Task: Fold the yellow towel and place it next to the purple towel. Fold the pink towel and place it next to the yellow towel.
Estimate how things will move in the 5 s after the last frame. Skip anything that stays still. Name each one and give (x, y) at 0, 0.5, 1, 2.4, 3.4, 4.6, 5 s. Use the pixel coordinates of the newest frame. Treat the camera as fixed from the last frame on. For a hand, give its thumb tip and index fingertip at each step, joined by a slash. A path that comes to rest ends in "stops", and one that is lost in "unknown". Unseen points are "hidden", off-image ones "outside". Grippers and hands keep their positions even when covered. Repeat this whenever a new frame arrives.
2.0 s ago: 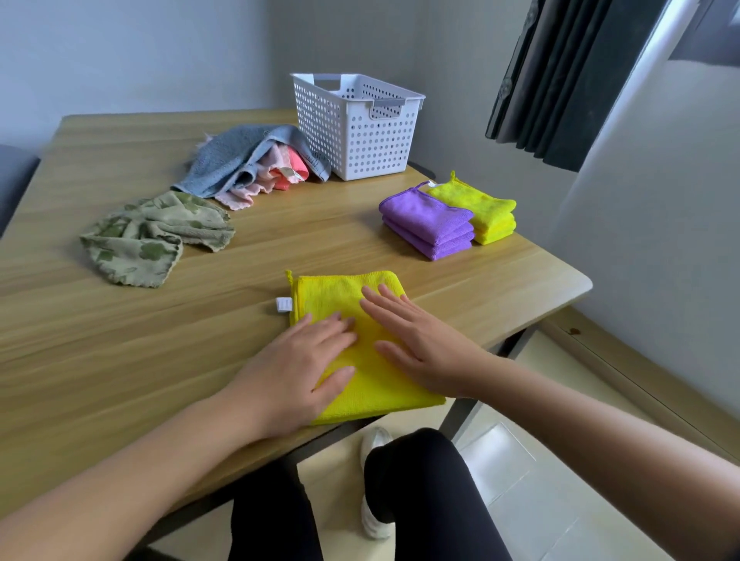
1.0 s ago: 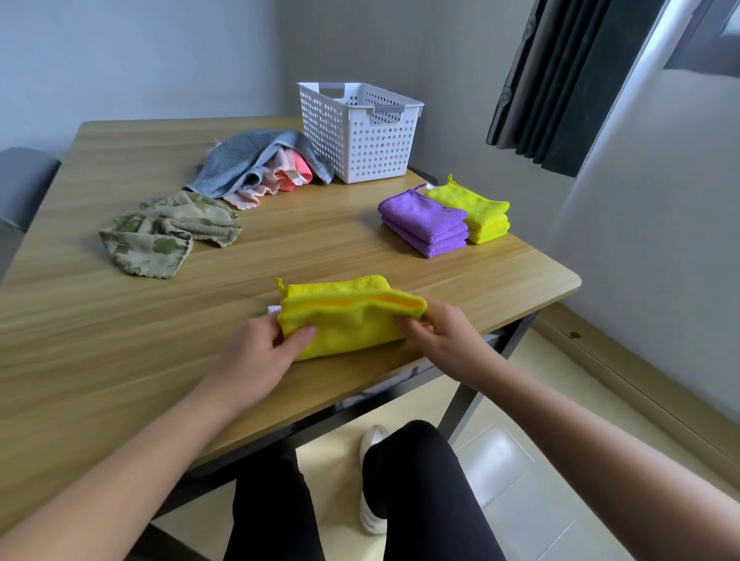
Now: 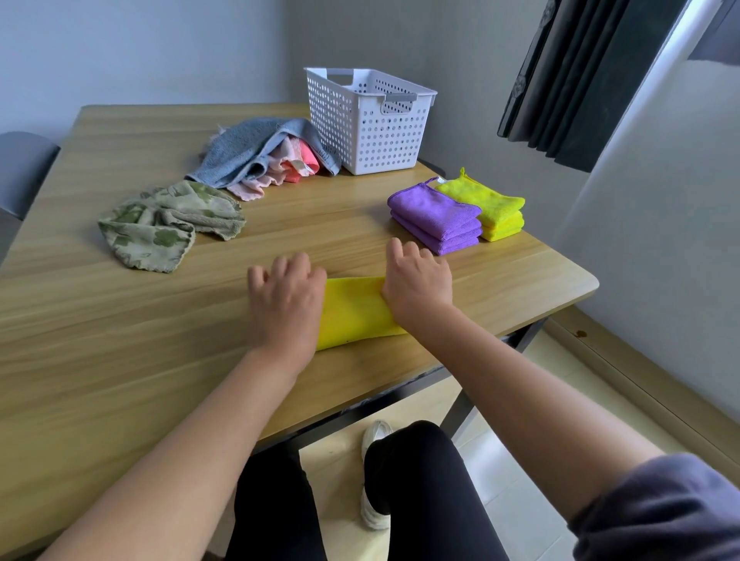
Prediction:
yellow towel: (354, 310) (356, 312) (330, 294) (387, 252) (408, 244) stops
coral pink towel: (304, 156) (304, 156) (304, 156) (304, 156) (304, 156) (303, 273) (309, 291)
light pink towel: (277, 167) (277, 167) (277, 167) (277, 167) (265, 163) (245, 164) (245, 164)
left hand: (296, 299)/(306, 296) (318, 307)/(314, 274) (265, 258)/(253, 239) (271, 226)/(263, 208) (258, 178)/(249, 165) (269, 230)/(277, 216) (290, 242)/(305, 237)
right hand: (402, 272)/(395, 252) (406, 265)/(362, 245) (309, 320)/(301, 274) (334, 212)/(343, 183) (297, 190)/(286, 193) (328, 204)/(332, 252) (315, 241)/(311, 214)

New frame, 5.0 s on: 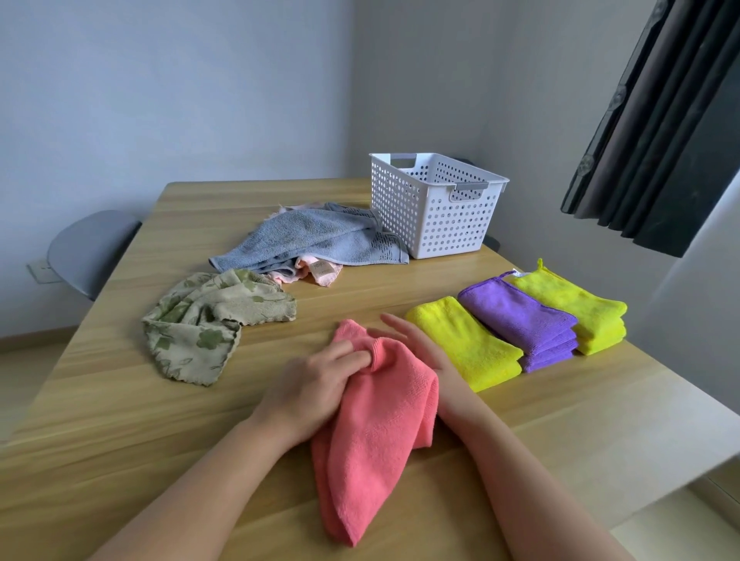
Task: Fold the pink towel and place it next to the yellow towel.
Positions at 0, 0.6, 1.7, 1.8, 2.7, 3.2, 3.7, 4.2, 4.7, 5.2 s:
coral pink towel: (376, 426) (353, 385) (360, 304) (347, 300) (419, 383) (403, 388) (367, 380) (365, 480) (328, 181) (333, 281)
left hand: (358, 366)/(375, 358) (303, 321)/(299, 321) (108, 34)/(82, 96) (81, 67)/(90, 121) (409, 226)/(418, 245) (404, 228)/(395, 262) (262, 233)/(269, 270) (327, 447)/(345, 428) (201, 3)/(216, 59) (190, 185)/(198, 232)
right hand: (385, 360)/(380, 324) (405, 362)/(414, 361) (567, 179)/(627, 200) (588, 165)/(606, 191) (461, 208)/(492, 246) (448, 239)/(467, 274) (451, 358)/(494, 358) (390, 467)/(382, 450) (465, 114)/(447, 115) (439, 267)/(444, 270)

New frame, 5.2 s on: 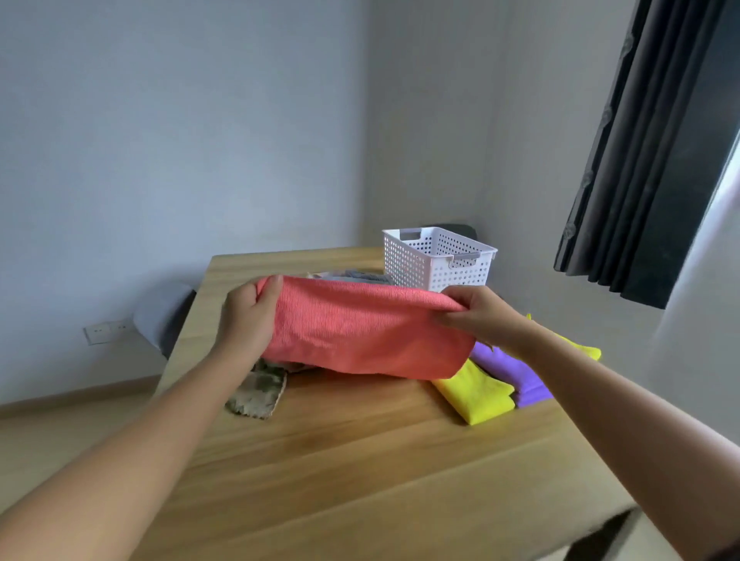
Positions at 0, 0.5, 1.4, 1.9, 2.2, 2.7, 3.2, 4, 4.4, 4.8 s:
coral pink towel: (364, 330) (379, 462) (368, 449) (364, 444) (364, 435) (365, 424) (366, 428) (364, 421) (365, 416) (367, 441)
left hand: (278, 272)/(278, 300) (275, 398)/(278, 427) (311, 389)/(305, 394) (302, 396)/(300, 398) (299, 384)/(298, 385) (288, 370)/(289, 367) (295, 370)/(292, 370) (289, 354)/(278, 374) (281, 353)/(281, 369) (250, 353)/(255, 379)
right hand: (435, 319)/(439, 321) (454, 426)/(457, 427) (430, 395)/(438, 401) (435, 397)/(438, 393) (437, 389)/(440, 387) (446, 365)/(446, 370) (449, 364)/(449, 366) (451, 368)/(451, 367) (458, 363)/(458, 362) (493, 348)/(500, 354)

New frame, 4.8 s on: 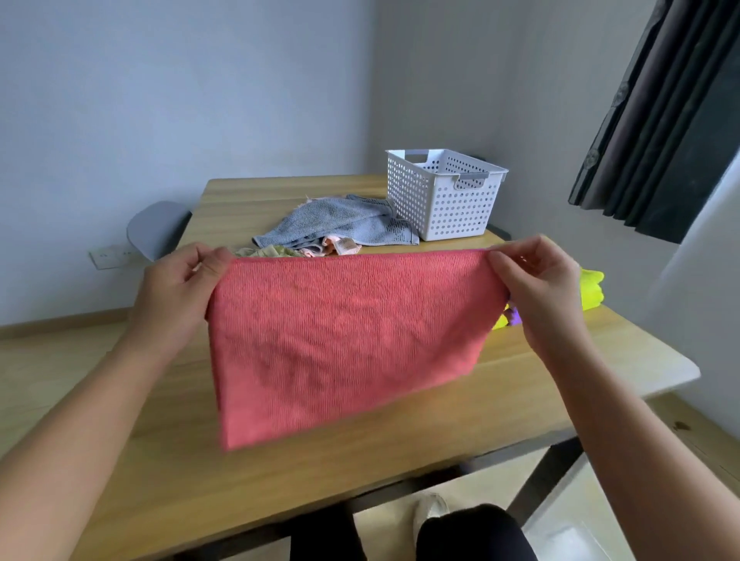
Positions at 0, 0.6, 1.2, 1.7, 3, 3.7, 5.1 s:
coral pink towel: (350, 335) (342, 378) (351, 395) (374, 377) (380, 368) (389, 383) (380, 344)
left hand: (230, 247)/(236, 274) (309, 320)/(308, 312) (328, 353)/(299, 347) (355, 327)/(332, 303) (385, 409)/(389, 365) (354, 442)/(377, 426) (370, 316)/(367, 290)
right hand: (489, 254)/(496, 258) (391, 298)/(395, 273) (368, 325)/(370, 284) (377, 323)/(391, 291) (434, 438)/(415, 373) (472, 412)/(460, 414) (414, 299)/(422, 304)

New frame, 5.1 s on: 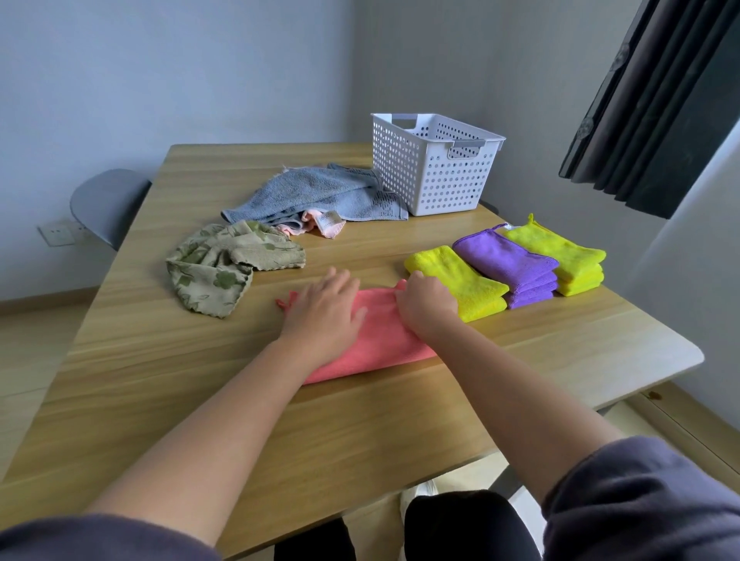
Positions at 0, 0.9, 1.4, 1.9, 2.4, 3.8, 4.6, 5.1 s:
coral pink towel: (370, 333) (371, 335) (363, 348) (380, 379) (402, 447) (392, 385) (403, 407) (429, 480)
left hand: (359, 303)/(354, 272) (361, 314)/(354, 281) (354, 337)/(341, 305) (374, 395)/(366, 339) (416, 502)/(378, 388) (337, 348)/(324, 352) (385, 467)/(370, 357) (377, 501)/(403, 423)
right hand: (408, 282)/(415, 287) (377, 311)/(383, 287) (371, 326)/(385, 287) (394, 402)/(382, 344) (465, 491)/(416, 428) (441, 342)/(449, 335) (437, 463)/(416, 361) (478, 480)/(449, 439)

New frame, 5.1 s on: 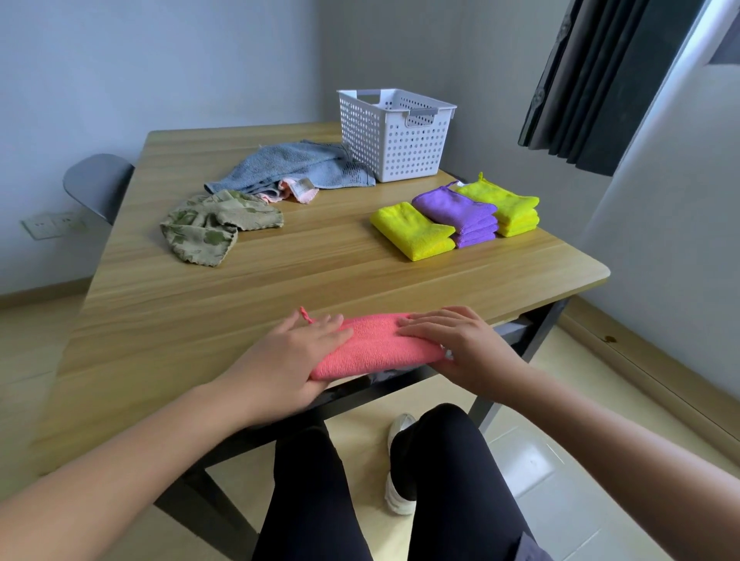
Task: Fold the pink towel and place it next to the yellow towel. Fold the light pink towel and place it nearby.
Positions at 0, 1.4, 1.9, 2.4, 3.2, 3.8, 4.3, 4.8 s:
coral pink towel: (376, 345) (412, 222) (406, 216) stops
left hand: (342, 371)/(360, 318) (385, 211)/(411, 197) (374, 225)/(360, 201) (387, 238)/(373, 214) (273, 231)/(262, 217) (268, 228)/(263, 216) stops
right hand: (416, 352)/(396, 329) (427, 247)/(411, 236) (414, 209)/(407, 199) (400, 227)/(399, 209) (334, 235)/(335, 210) (319, 229)/(326, 236) (299, 196)/(295, 182) (313, 223)/(312, 225)

